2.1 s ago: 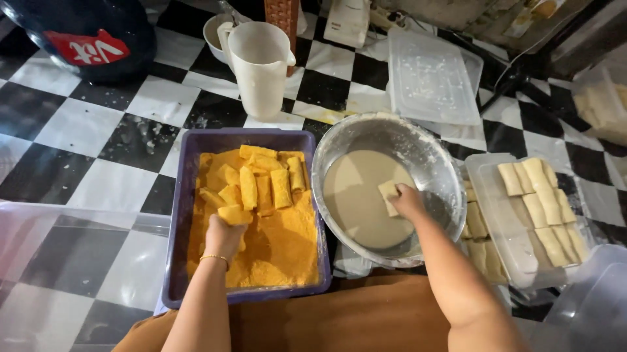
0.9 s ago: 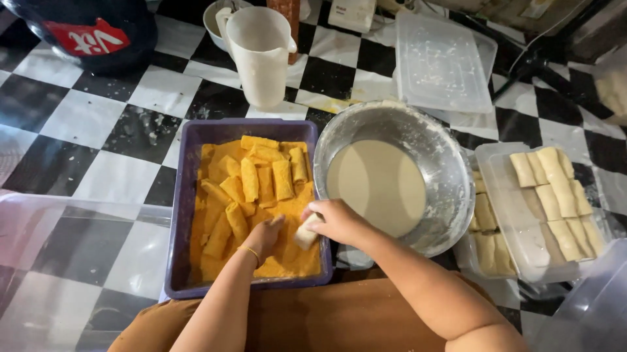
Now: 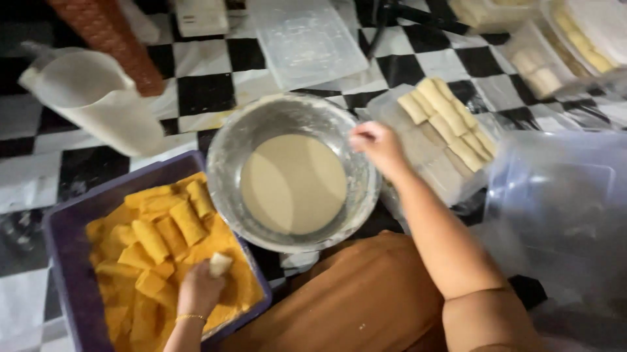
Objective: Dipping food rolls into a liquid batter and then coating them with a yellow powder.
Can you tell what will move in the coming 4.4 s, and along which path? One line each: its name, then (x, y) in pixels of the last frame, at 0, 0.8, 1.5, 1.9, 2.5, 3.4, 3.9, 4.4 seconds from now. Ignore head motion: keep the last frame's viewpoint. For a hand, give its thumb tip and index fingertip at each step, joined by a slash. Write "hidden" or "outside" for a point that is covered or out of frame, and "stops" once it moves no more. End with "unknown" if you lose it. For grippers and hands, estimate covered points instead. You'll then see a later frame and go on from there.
food roll: (219, 264) (217, 267) (214, 264) (209, 266) (211, 262) (214, 257) (150, 222) (150, 222)
food roll: (467, 154) (451, 150) (306, 164) (304, 176) (311, 166) (319, 168) (234, 247) (224, 261)
left hand: (223, 278)/(216, 268) (215, 274)/(193, 252) (210, 274)/(200, 257) (190, 271)/(177, 259) (217, 270)/(204, 254) (221, 277)/(208, 268) (190, 271)/(193, 279) (228, 288)/(231, 275)
right hand: (356, 143)/(354, 139) (455, 158)/(458, 150) (298, 165)/(311, 154) (307, 181)/(307, 168) (302, 152)/(305, 157) (311, 144)/(304, 150) (243, 251)/(227, 232) (274, 193)/(271, 189)

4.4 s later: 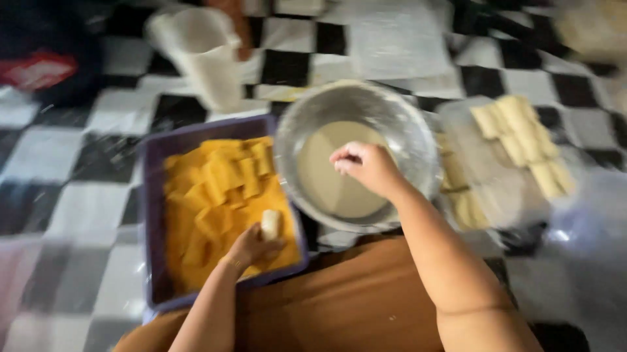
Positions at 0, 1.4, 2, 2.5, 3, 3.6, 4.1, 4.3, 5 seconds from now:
food roll: (269, 225) (267, 223) (249, 222) (195, 186) stops
food roll: (547, 180) (442, 132) (349, 166) (351, 163) (279, 224) (266, 231) (263, 226) (270, 231) (259, 216)
food roll: (562, 177) (562, 177) (562, 177) (562, 177) (562, 177) (554, 178) (549, 178) (536, 179) (394, 142)
left hand: (268, 249)/(272, 239) (269, 241)/(263, 227) (258, 229)/(251, 224) (249, 209)/(236, 195) (246, 214)/(262, 229) (256, 225)/(249, 231) (252, 219)/(258, 216) (274, 248)/(260, 242) (264, 219)/(257, 218)
right hand: (338, 168)/(337, 164) (448, 132)/(452, 125) (347, 159)/(353, 154) (343, 138)/(340, 151) (293, 211)/(280, 210) (534, 174)/(549, 168) (538, 185)/(551, 187) (537, 188)/(550, 185) (393, 142)/(400, 140)

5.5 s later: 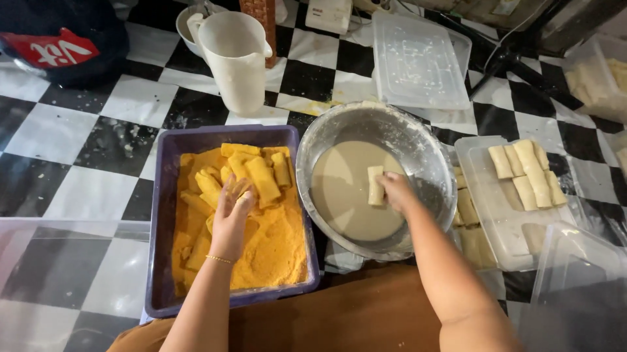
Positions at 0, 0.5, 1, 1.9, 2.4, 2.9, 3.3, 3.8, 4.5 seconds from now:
food roll: (262, 179) (239, 173) stops
food roll: (375, 185) (380, 185) (304, 228) (281, 244) (270, 226) (270, 180) stops
food roll: (501, 161) (501, 161) (501, 161) (498, 156) (473, 142) (364, 184) (366, 176) (275, 239) (271, 231)
left hand: (249, 196)/(233, 177) (282, 251)/(276, 230) (265, 215)/(270, 236) (274, 237)/(267, 234) (277, 229)/(271, 223) (257, 217)/(249, 211) (273, 254)/(260, 230) (268, 233)/(272, 240) (261, 222)/(259, 222)
right hand: (376, 178)/(377, 174) (369, 177)/(370, 176) (320, 219)/(310, 209) (496, 158)/(506, 155) (479, 143)/(478, 142) (364, 190)/(363, 178) (357, 162)/(356, 153) (313, 201)/(305, 199) (533, 189)/(550, 186)

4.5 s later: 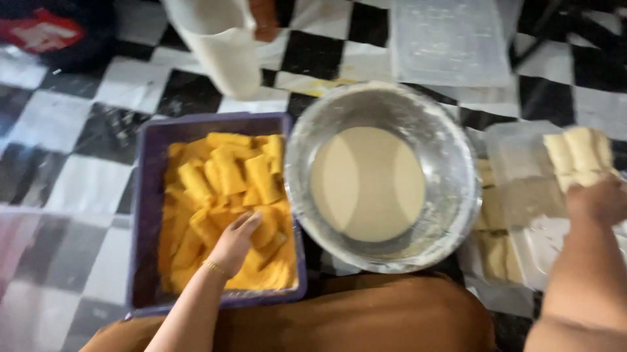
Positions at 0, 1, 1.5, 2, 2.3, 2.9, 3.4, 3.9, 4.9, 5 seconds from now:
food roll: (265, 227) (184, 198) (174, 224) stops
food roll: (573, 183) (379, 177) (374, 170) (274, 242) (268, 236) (262, 247) (279, 233) (182, 199) (184, 210) (184, 210)
food roll: hidden (567, 191) (567, 191) (567, 191) (567, 191) (571, 192) (498, 149) (388, 180) (282, 226) (288, 221)
left hand: (255, 217)/(256, 215) (211, 207)/(165, 187) (280, 239)/(273, 213) (259, 204)/(266, 217) (271, 249)/(269, 229) (249, 219)/(250, 217) (279, 256)/(270, 234) (215, 203)/(176, 194) (247, 201)/(256, 232) (258, 209)/(263, 223)
right hand: (576, 186)/(598, 184) (376, 176)/(382, 167) (370, 160)/(366, 163) (285, 217)/(276, 216) (389, 151)/(384, 144) (584, 176)/(592, 185) (499, 151)/(505, 137) (385, 180)/(389, 170) (286, 222)/(278, 217) (298, 204)/(292, 203)

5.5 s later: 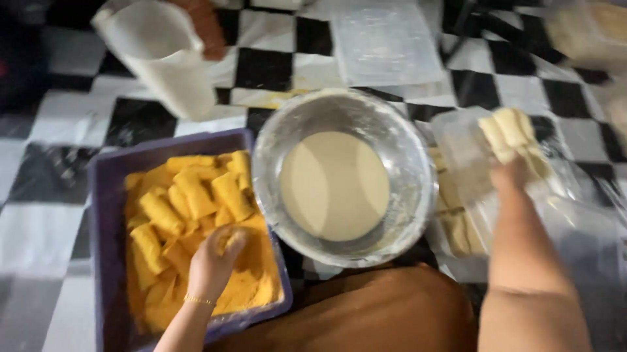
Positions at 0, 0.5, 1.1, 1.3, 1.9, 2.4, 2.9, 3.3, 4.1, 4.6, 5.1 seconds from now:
food roll: (230, 242) (240, 252) (247, 240) (212, 229) (169, 200) stops
food roll: (506, 156) (494, 163) (381, 143) (345, 170) (332, 165) (242, 263) (242, 253) (232, 243) (216, 221) (207, 183) (207, 183)
food roll: (515, 160) (515, 160) (515, 160) (515, 160) (515, 160) (515, 160) (509, 150) (505, 154) (349, 161) (338, 177) (333, 177)
left hand: (240, 242)/(232, 235) (223, 243)/(226, 235) (246, 256)/(244, 236) (226, 243)/(214, 234) (231, 236)/(217, 227) (229, 240)/(235, 261) (222, 241)/(214, 239) (239, 257)/(227, 240) (210, 229)/(205, 222) (242, 247)/(238, 238) (246, 258)/(234, 247)
right hand: (496, 160)/(508, 156) (489, 170)/(505, 162) (381, 140)/(387, 137) (347, 178)/(350, 164) (330, 165)/(326, 153) (269, 224)/(257, 225) (511, 149)/(517, 145) (500, 164)/(513, 163) (346, 159)/(352, 153) (332, 168)/(334, 165) (322, 157)/(317, 154)

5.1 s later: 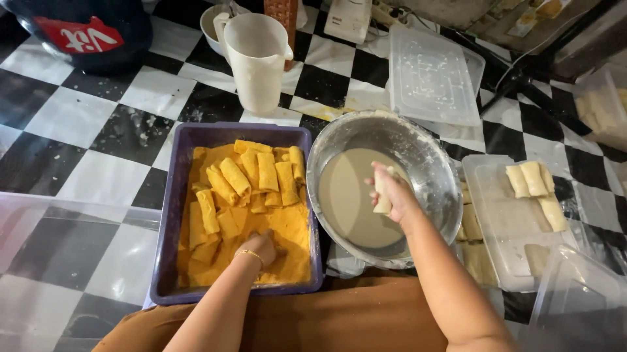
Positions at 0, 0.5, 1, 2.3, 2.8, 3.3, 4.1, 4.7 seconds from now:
food roll: (383, 190) (277, 245) (271, 247) (229, 206) (250, 213) stops
food roll: (554, 213) (554, 213) (557, 202) (389, 190) (397, 187) (308, 236) (276, 248) (296, 233)
left hand: (281, 250)/(270, 238) (280, 243)/(283, 243) (266, 227)/(257, 223) (243, 218)/(217, 206) (295, 238)/(294, 216) (278, 217)/(282, 234) (269, 242)/(254, 238) (297, 246)/(302, 228)
right hand: (380, 169)/(373, 166) (327, 207)/(320, 204) (549, 210)/(559, 206) (392, 198)/(394, 196) (396, 170)/(386, 172) (315, 239)/(306, 228) (530, 188)/(541, 173) (536, 173)/(536, 173)

